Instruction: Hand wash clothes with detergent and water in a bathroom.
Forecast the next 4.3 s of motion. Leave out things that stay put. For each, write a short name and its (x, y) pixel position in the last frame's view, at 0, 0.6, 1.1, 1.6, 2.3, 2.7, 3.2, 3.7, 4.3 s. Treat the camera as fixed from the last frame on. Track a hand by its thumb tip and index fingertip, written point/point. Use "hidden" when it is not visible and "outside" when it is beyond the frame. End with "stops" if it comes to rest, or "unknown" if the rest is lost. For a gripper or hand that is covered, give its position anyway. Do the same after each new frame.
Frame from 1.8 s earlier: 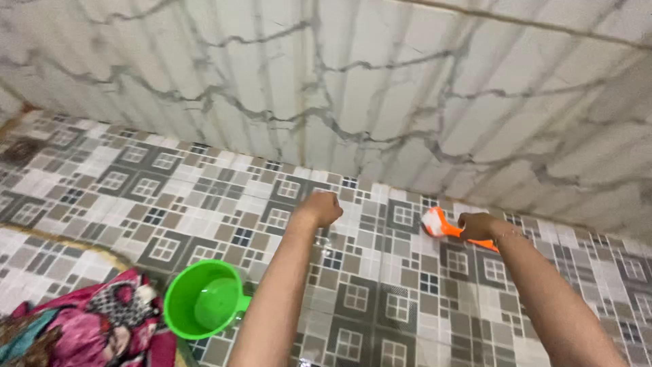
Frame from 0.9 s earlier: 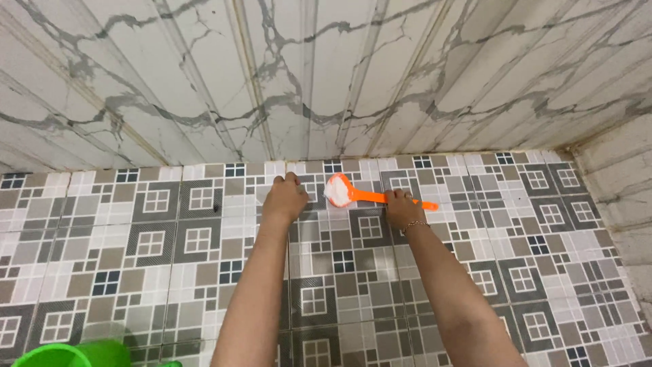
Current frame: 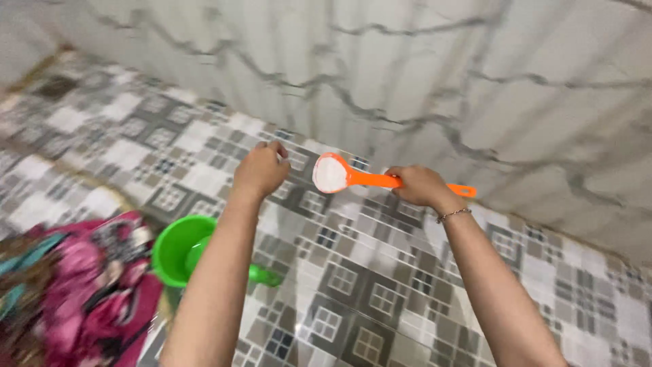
orange long-handled detergent scoop: (356, 177) (99, 218) (2, 269) outside outside outside outside outside (105, 204)
left hand: (285, 162)/(281, 154) outside outside outside outside outside outside outside outside
right hand: (397, 189)/(388, 175) (161, 203)/(142, 186) (60, 261)/(61, 236) (38, 242)/(45, 228) (3, 301)/(5, 287) outside (9, 290)/(14, 271) outside (155, 209)/(166, 206)

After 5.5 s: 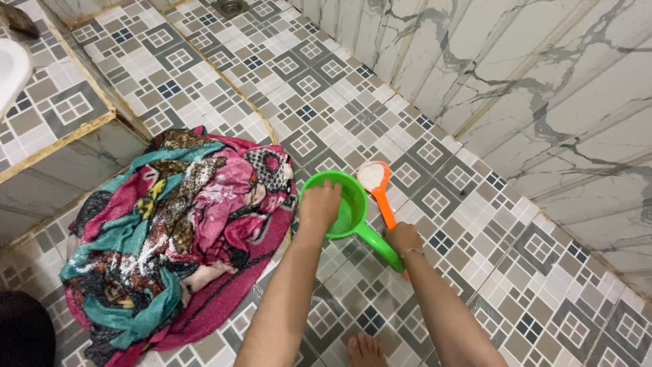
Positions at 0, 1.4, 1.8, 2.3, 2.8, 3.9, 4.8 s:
orange long-handled detergent scoop: (381, 197) hidden hidden hidden (313, 236) stops
green plastic water dipper: (338, 206) outside outside outside outside (90, 186) (137, 122)
right hand: (384, 228)/(395, 232) outside outside outside outside (88, 185)/(108, 138) (154, 137)/(165, 139)

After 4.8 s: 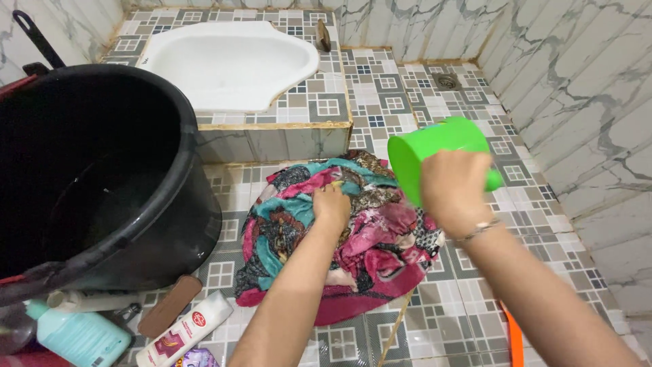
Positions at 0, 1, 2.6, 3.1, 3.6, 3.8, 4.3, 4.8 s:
green plastic water dipper: (433, 158) (472, 294) hidden hidden (461, 287) stops
bundle of pink and teal patterned clothes: (341, 236) (341, 236) (341, 236) (341, 236) (341, 236) (341, 236) (325, 237) (336, 233)
left hand: (342, 208)/(339, 202) (428, 269)/(423, 265) outside outside outside (296, 153)/(293, 135) (356, 187)/(354, 181) (369, 198)/(373, 197)
right hand: (438, 173)/(440, 177) (506, 333)/(510, 348) unknown

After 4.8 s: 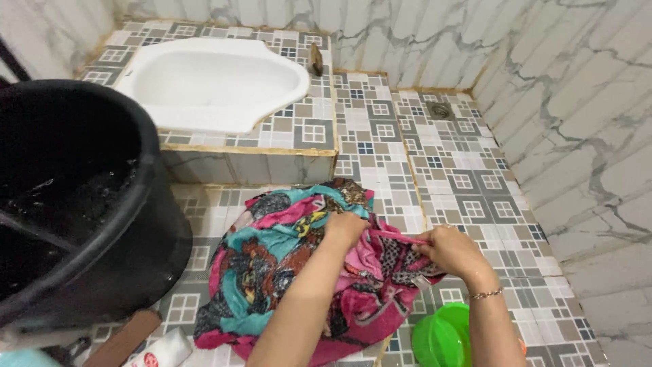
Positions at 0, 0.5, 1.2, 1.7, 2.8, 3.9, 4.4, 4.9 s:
bundle of pink and teal patterned clothes: (324, 270) (326, 259) (307, 271) (306, 277) (289, 293) (294, 296) (307, 287) (303, 292)
left hand: (362, 230)/(367, 228) (350, 237)/(362, 225) (324, 237)/(338, 248) (297, 205)/(307, 213) (323, 237)/(321, 223) (322, 214)/(331, 231) (296, 222)/(319, 234) (300, 245)/(323, 253)
right hand: (416, 249)/(413, 245) (383, 248)/(381, 243) (321, 226)/(329, 242) (344, 278)/(350, 244) (362, 233)/(360, 216) (311, 285)/(308, 251) (322, 257)/(328, 235) (332, 220)/(336, 214)

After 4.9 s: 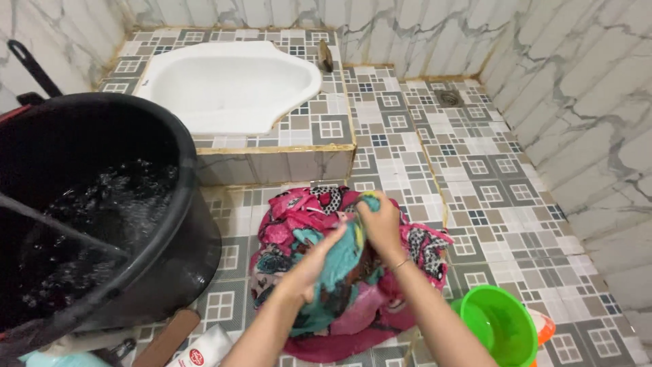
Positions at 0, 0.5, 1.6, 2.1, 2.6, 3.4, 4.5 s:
bundle of pink and teal patterned clothes: (344, 268) (349, 262) (350, 267) (345, 267) (342, 264) (345, 266) (357, 272)
left hand: (333, 229)/(354, 236) (322, 234)/(338, 237) (316, 221)/(348, 232) (318, 252)/(331, 255) (278, 221)/(301, 224) (322, 241)/(344, 249) (332, 235)/(355, 243)
right hand: (361, 204)/(363, 199) (370, 209)/(356, 210) (363, 223)/(358, 229) (321, 225)/(334, 239) (377, 222)/(369, 205) (355, 223)/(368, 212) (356, 192)/(360, 201)

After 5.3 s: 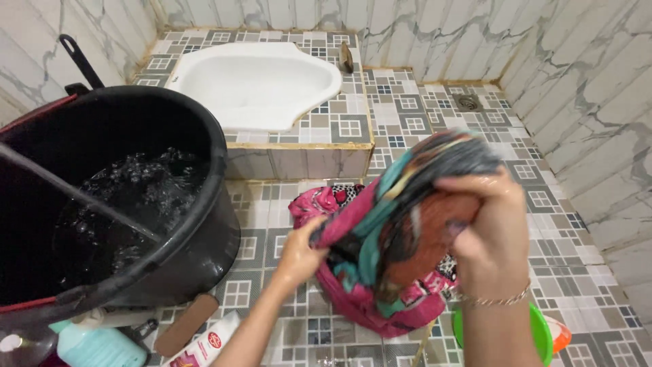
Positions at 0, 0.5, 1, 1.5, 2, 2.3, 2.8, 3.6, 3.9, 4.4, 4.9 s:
orange long-handled detergent scoop: (558, 338) (558, 338) (558, 338) (558, 338) (558, 338) (558, 338) (558, 338) (558, 338) (558, 338) (558, 338) (555, 357)
bundle of pink and teal patterned clothes: (392, 234) (371, 266) (369, 258) (444, 203) (354, 267) (354, 284) (348, 289) (366, 236) (345, 281) (339, 268) (339, 268)
left hand: (329, 249)/(329, 216) (323, 215)/(356, 224) (342, 252)/(344, 220) (349, 189)/(358, 150) (323, 213)/(335, 215) (348, 246)/(362, 253) (350, 237)/(348, 225) (296, 132)/(301, 122) (331, 290)/(315, 274) (450, 281)/(446, 272) (513, 328)/(509, 319)
right hand: (443, 180)/(439, 144) (333, 248)/(340, 251) (345, 246)/(348, 231) (540, 164)/(539, 138) (375, 238)/(372, 219) (358, 215)/(365, 213) (351, 237)/(348, 222) (502, 120)/(492, 100) (417, 244)/(418, 228) (583, 318)/(582, 318) outside

